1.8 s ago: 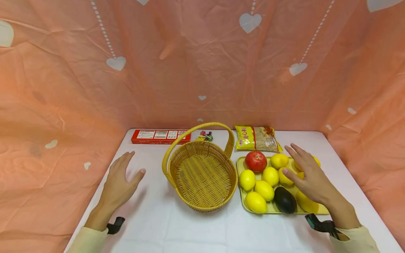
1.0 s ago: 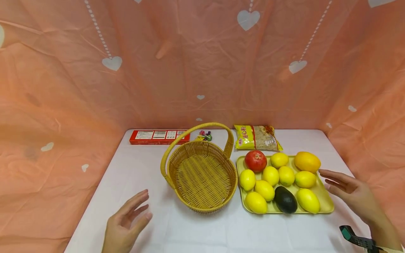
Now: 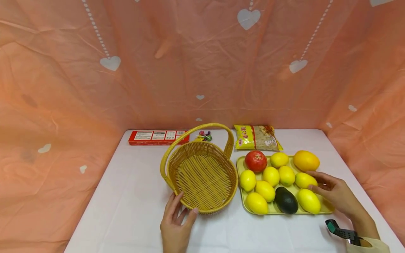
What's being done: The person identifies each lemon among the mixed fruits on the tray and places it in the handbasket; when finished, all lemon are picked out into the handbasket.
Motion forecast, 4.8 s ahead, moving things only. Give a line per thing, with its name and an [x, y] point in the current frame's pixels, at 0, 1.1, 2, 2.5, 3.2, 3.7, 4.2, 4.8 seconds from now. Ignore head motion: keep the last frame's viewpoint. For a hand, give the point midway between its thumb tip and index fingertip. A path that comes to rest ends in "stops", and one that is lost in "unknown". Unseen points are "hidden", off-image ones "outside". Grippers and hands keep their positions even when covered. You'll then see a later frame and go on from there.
yellow lemon: [306, 181] [244, 178] [202, 201] [205, 182] stops
yellow lemon: [309, 201] [309, 201] [309, 201] [309, 201] [309, 201] [309, 201] [307, 198] [284, 180]
right hand: [305, 180] [243, 177] [197, 199] [218, 181] [294, 185] [316, 200] [308, 195] [287, 179]

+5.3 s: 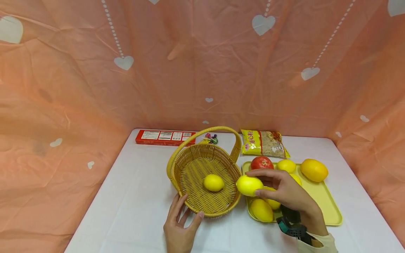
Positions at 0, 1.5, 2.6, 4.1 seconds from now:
yellow lemon: [249, 186] [204, 199] stops
yellow lemon: [296, 180] [296, 180] [292, 183] [284, 181]
right hand: [249, 183] [251, 179] [295, 180] [282, 177]

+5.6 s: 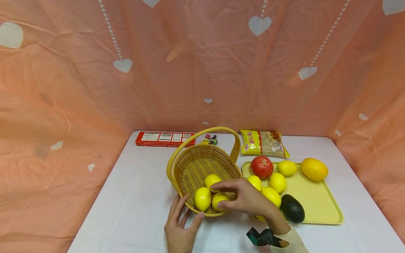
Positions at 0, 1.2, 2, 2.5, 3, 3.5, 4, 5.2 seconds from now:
yellow lemon: [277, 183] [284, 182] [295, 190] [279, 185] [242, 192] [216, 203] [207, 205] [207, 205]
right hand: [211, 197] [281, 175] [293, 187] [277, 181] [239, 190] [212, 202] [215, 189] [280, 170]

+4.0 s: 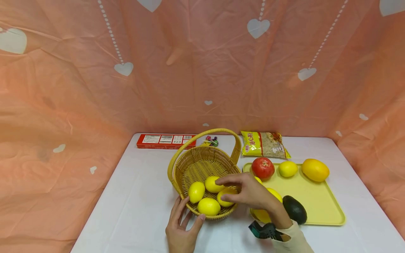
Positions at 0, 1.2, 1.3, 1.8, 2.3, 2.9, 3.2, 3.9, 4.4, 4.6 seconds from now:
yellow lemon: [287, 169] [285, 174] [284, 177] [288, 178] [261, 183] [230, 196] [221, 202] [211, 207] stops
right hand: [216, 191] [281, 171] [282, 174] [286, 176] [258, 180] [227, 194] [215, 202] [223, 190] [262, 185] [275, 187]

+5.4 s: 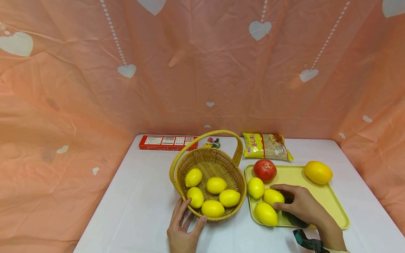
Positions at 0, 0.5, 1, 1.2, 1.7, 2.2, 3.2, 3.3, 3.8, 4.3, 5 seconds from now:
yellow lemon: [273, 199] [279, 190] [256, 189] [244, 193] [225, 204] [214, 208] stops
yellow lemon: [266, 214] [266, 214] [266, 214] [266, 214] [266, 214] [266, 214] [266, 214] [274, 206] [272, 203] [270, 207] [271, 211]
right hand: [268, 198] [276, 187] [253, 188] [241, 191] [219, 204] [209, 204] [280, 217] [284, 216] [278, 206] [270, 206] [269, 210]

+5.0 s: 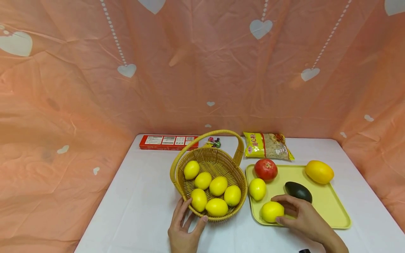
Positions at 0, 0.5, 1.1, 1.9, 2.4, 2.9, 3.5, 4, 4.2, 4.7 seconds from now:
yellow lemon: [273, 212] [276, 201] [240, 196] [216, 207] [220, 207] stops
yellow lemon: [258, 189] [258, 189] [258, 189] [258, 189] [258, 189] [258, 189] [257, 187] [258, 189] [259, 188] [247, 191]
right hand: [270, 210] [273, 199] [235, 195] [208, 205] [241, 187] [262, 189] [253, 186] [254, 188] [257, 185] [244, 188]

